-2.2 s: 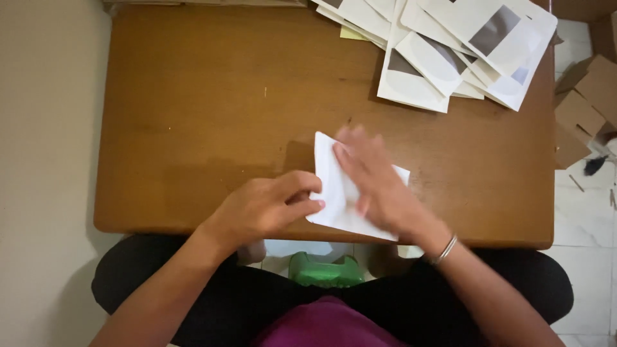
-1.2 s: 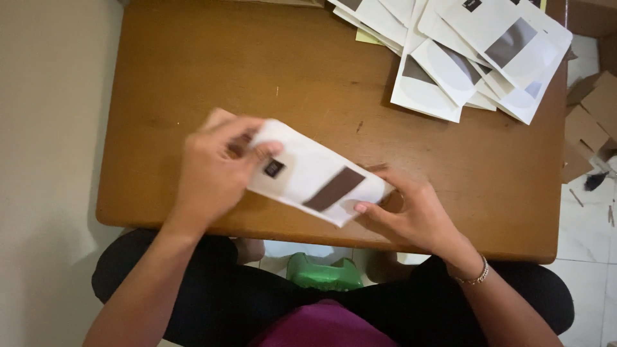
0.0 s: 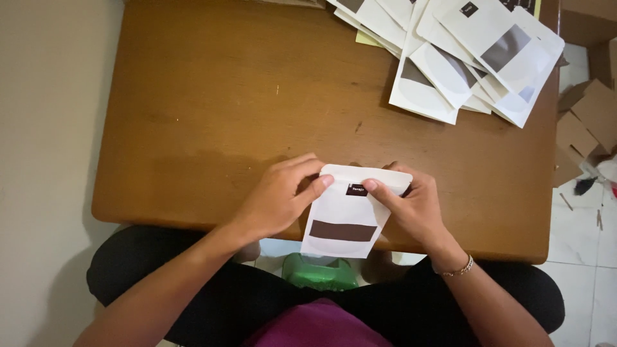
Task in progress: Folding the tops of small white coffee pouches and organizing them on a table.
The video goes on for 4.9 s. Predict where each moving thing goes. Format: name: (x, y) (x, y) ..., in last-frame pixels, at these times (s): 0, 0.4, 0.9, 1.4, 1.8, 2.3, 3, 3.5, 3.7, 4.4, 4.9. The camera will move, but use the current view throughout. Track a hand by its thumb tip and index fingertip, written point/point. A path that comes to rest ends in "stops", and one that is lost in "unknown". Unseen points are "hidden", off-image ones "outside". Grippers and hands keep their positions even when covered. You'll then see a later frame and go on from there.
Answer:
white coffee pouch with window and black label: (349, 210) (335, 199) (335, 234) (347, 222) (340, 236) (344, 206) (352, 222) (349, 214) (347, 217) (351, 178) (350, 168)
left hand: (330, 177)/(326, 186) (321, 158)/(313, 166) (349, 195)/(346, 201) (334, 191)/(326, 195) (343, 209)/(332, 213) (332, 170)/(327, 172) (352, 193)/(331, 204) (344, 182)/(332, 196) (344, 188)/(327, 197) (327, 119)/(323, 152) (332, 129)/(310, 162)
right hand: (366, 183)/(378, 191) (386, 167)/(398, 148) (354, 203)/(361, 196) (377, 190)/(385, 184) (346, 217)/(354, 209) (378, 177)/(392, 173) (345, 192)/(361, 199) (379, 175)/(381, 203) (372, 181)/(373, 199) (383, 125)/(374, 151) (362, 134)/(368, 139)

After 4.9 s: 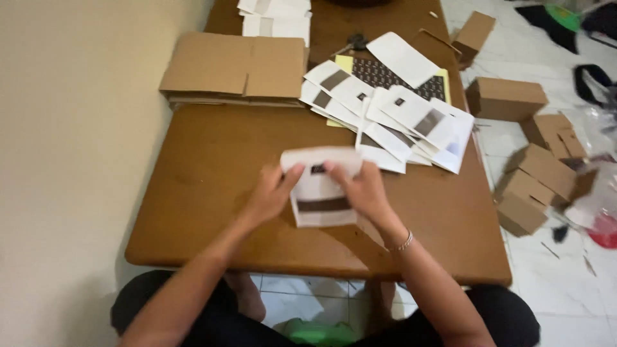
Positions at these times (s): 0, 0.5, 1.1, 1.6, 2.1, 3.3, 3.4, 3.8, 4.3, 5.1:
white coffee pouch with window and black label: (322, 188) (304, 201) (316, 201) (326, 196) (334, 195) (323, 198) (321, 198) (306, 206) (310, 205) (329, 185)
left hand: (306, 159)/(295, 185) (269, 171)/(270, 201) (287, 173)/(283, 195) (276, 168)/(286, 153) (163, 304)/(101, 299) (169, 289)/(128, 277) (165, 285)/(128, 273) (296, 163)/(281, 126) (267, 129)/(280, 117) (270, 140)/(281, 144)
right hand: (327, 165)/(334, 172) (306, 171)/(311, 190) (323, 172)/(329, 186) (334, 164)/(340, 180) (356, 166)/(353, 173) (346, 171)/(341, 177) (338, 171)/(340, 183) (306, 176)/(313, 188) (318, 178)/(343, 191) (339, 173)/(335, 177)

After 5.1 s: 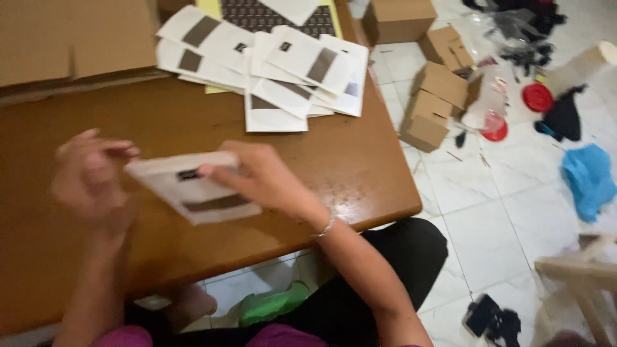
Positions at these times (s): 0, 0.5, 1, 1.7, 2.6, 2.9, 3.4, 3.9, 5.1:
white coffee pouch with window and black label: (201, 189) (200, 179) (198, 184) (213, 192) (196, 199) (185, 188) (203, 167) (184, 165) (184, 173)
left hand: (90, 156)/(125, 149) (188, 160)/(182, 159) (157, 159)/(158, 161) (164, 177)/(178, 187) (179, 178)/(188, 180) (158, 183)/(172, 160) (187, 176)/(199, 172) (151, 171)/(161, 162) (150, 166)/(160, 165)
right hand: (206, 172)/(210, 175) (206, 155)/(213, 160) (209, 148)/(217, 160) (230, 155)/(237, 172) (177, 177)/(174, 154) (192, 165)/(202, 148) (195, 170)/(203, 166) (214, 151)/(221, 143) (217, 155)/(230, 145)

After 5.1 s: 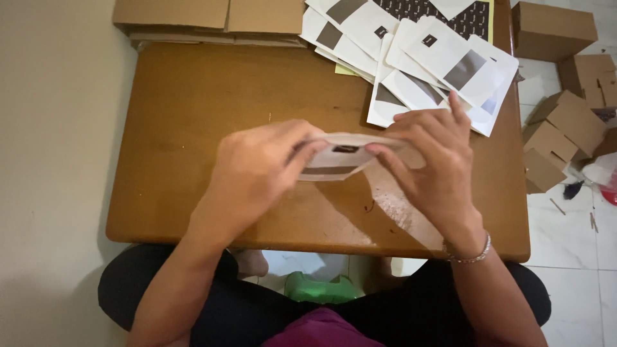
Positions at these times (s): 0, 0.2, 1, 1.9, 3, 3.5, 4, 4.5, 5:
white coffee pouch with window and black label: (337, 159) (335, 157) (325, 150) (337, 156) (344, 172) (346, 164) (336, 177) (339, 169) (337, 167)
left hand: (321, 146)/(322, 145) (316, 140)/(311, 146) (302, 133)/(295, 133) (318, 153)/(316, 141) (330, 161)/(334, 173) (325, 160)/(324, 160) (325, 163)/(313, 154) (325, 140)/(310, 143) (309, 136)/(318, 119)
right hand: (368, 148)/(385, 142) (373, 138)/(392, 140) (363, 146)/(379, 145) (364, 155)/(381, 142) (339, 171)/(356, 162) (371, 155)/(386, 146) (359, 167)/(377, 163) (370, 155)/(388, 156) (377, 139)/(374, 135)

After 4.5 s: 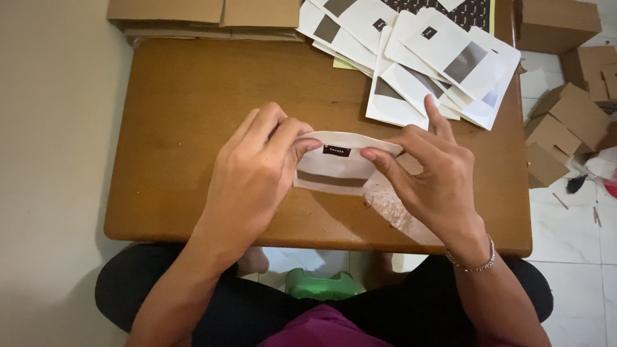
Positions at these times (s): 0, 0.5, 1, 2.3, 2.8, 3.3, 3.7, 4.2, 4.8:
white coffee pouch with window and black label: (335, 165) (333, 164) (332, 171) (346, 167) (348, 175) (315, 177) (309, 188) (309, 203) (312, 201)
left hand: (319, 136)/(304, 139) (303, 132)/(312, 115) (283, 138)/(306, 105) (324, 141)/(329, 121) (326, 155)/(334, 136) (288, 151)/(282, 147) (302, 169)/(299, 156) (290, 181)/(285, 178) (282, 187)/(267, 180)
right hand: (366, 150)/(385, 152) (373, 134)/(371, 131) (360, 158)/(370, 156) (388, 151)/(399, 155) (391, 157)/(406, 160) (349, 154)/(363, 146) (319, 169)/(330, 162) (364, 186)/(370, 183) (357, 183)/(372, 179)

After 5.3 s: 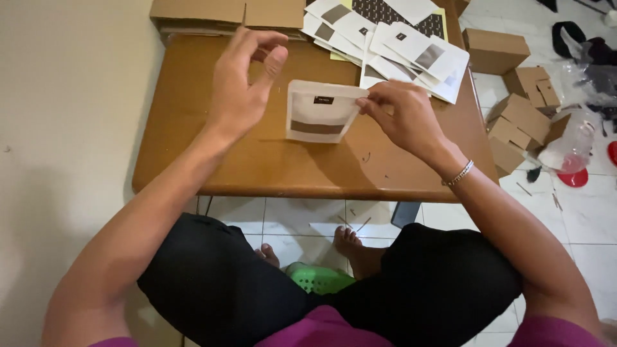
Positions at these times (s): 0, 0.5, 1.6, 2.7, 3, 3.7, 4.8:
left hand: (284, 51)/(286, 44) (309, 84)/(303, 55) (323, 110)/(316, 93) (306, 98)/(322, 80) (318, 106)/(332, 87) (319, 105)/(333, 88) (309, 96)/(313, 71)
right hand: (358, 101)/(365, 111) (360, 101)/(367, 106) (346, 105)/(358, 105) (341, 107)/(346, 95) (331, 106)/(346, 102) (341, 101)/(355, 100) (342, 117)/(368, 111)

